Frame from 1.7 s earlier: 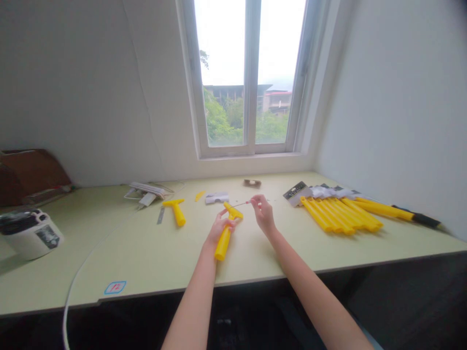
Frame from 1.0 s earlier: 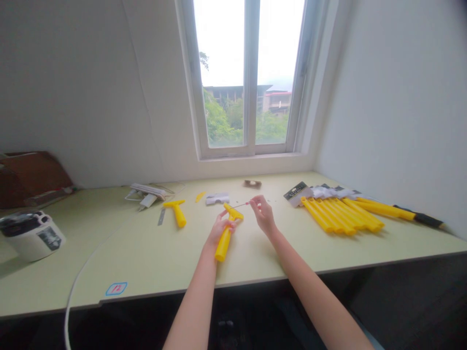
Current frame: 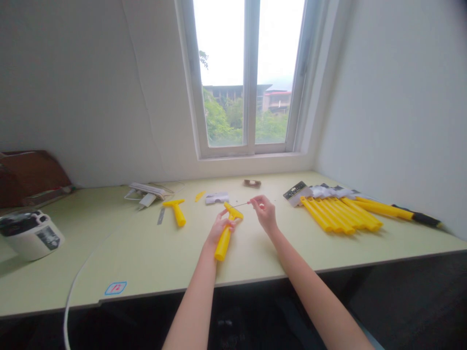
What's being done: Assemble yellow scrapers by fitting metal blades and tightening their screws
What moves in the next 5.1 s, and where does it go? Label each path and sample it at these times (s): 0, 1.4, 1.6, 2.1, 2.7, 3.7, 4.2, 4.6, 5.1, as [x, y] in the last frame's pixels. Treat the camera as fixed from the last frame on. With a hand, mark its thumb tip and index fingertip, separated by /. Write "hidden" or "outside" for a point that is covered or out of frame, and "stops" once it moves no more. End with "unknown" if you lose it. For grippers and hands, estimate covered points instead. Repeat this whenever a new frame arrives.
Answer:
small screwdriver: [250, 202] [249, 202] [256, 199] [249, 212] [248, 212] [248, 212] [248, 212] [250, 210] [251, 200]
left hand: [232, 223]/[228, 209] [233, 223]/[229, 209] [233, 223]/[229, 209] [229, 220]/[225, 207] [230, 221]/[226, 207] [231, 220]/[227, 204] [228, 218]/[223, 204] [225, 218]/[218, 206] [229, 219]/[223, 207]
right hand: [253, 200]/[252, 201] [254, 199]/[253, 202] [264, 196]/[262, 198] [252, 210]/[252, 210] [254, 204]/[253, 206] [241, 209]/[240, 211] [246, 204]/[245, 206] [252, 209]/[254, 211] [256, 197]/[257, 196]

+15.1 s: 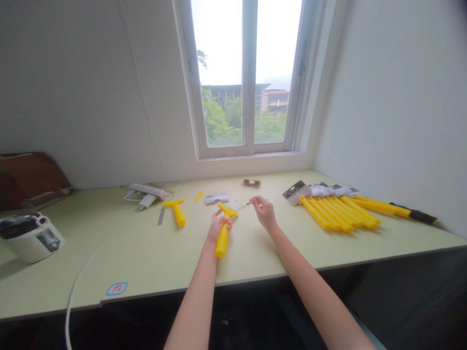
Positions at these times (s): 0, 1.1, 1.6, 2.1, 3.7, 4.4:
yellow scraper: [223, 231] [221, 229] [231, 219] [248, 200] [264, 197] [254, 200]
black and white packaging card: [217, 198] [217, 198] [217, 198] [218, 197] [217, 202] [234, 206]
left hand: [228, 220]/[222, 208] [222, 216]/[222, 209] [225, 208]/[224, 204] [219, 204]/[218, 199] [206, 203]/[204, 205] [225, 215]/[225, 212]
right hand: [253, 199]/[250, 203] [258, 201]/[256, 200] [242, 208]/[239, 210] [247, 203]/[246, 201] [259, 196]/[258, 197] [246, 203]/[247, 202]

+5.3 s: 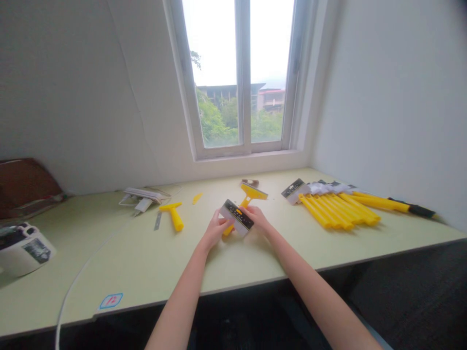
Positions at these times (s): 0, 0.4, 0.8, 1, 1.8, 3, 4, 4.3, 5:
yellow scraper: [241, 209] [229, 202] [233, 207] [234, 207] [237, 245] [317, 210] [303, 210] stops
black and white packaging card: [236, 218] [227, 209] [243, 194] [248, 191] [233, 212] [293, 188] [287, 192] stops
left hand: [233, 220]/[229, 209] [225, 213]/[217, 206] [227, 215]/[219, 207] [227, 215]/[221, 208] [226, 215]/[232, 219] [228, 217]/[232, 217] [228, 222]/[233, 219] stops
right hand: [240, 207]/[239, 216] [239, 216]/[235, 212] [250, 202]/[250, 202] [256, 198]/[257, 201] [244, 208]/[244, 203] [297, 199]/[290, 190] [278, 201]/[273, 198] unknown

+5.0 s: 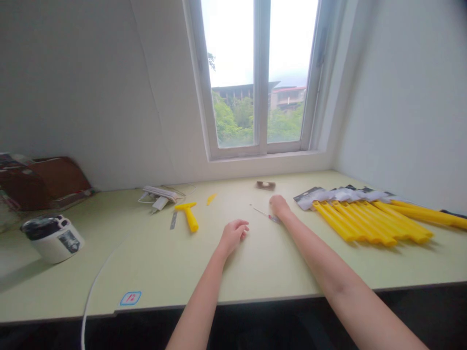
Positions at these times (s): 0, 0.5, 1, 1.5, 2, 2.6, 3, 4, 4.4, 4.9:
yellow scraper: [190, 216] [190, 216] [190, 216] [199, 211] [249, 208] [246, 236] [245, 237] [250, 235] [252, 242] [252, 242]
metal blade: [174, 221] [174, 221] [174, 221] [174, 221] [174, 221] [174, 217] [176, 217] [218, 205] [248, 213] [253, 217]
left hand: [244, 228]/[249, 225] [241, 221]/[243, 219] [211, 208]/[211, 205] [202, 216]/[203, 211] [248, 218]/[239, 198] [175, 221]/[173, 224] [170, 222]/[171, 224] [217, 205]/[218, 204] [247, 213]/[249, 212] [250, 217]/[250, 217]
right hand: [274, 204]/[272, 205] [249, 207]/[247, 211] [246, 218]/[243, 222] [250, 225]/[244, 224] [245, 205]/[244, 200] [239, 231]/[235, 227] [239, 235]/[236, 231] [242, 221]/[240, 220] [252, 211]/[249, 220] [256, 213]/[258, 219]

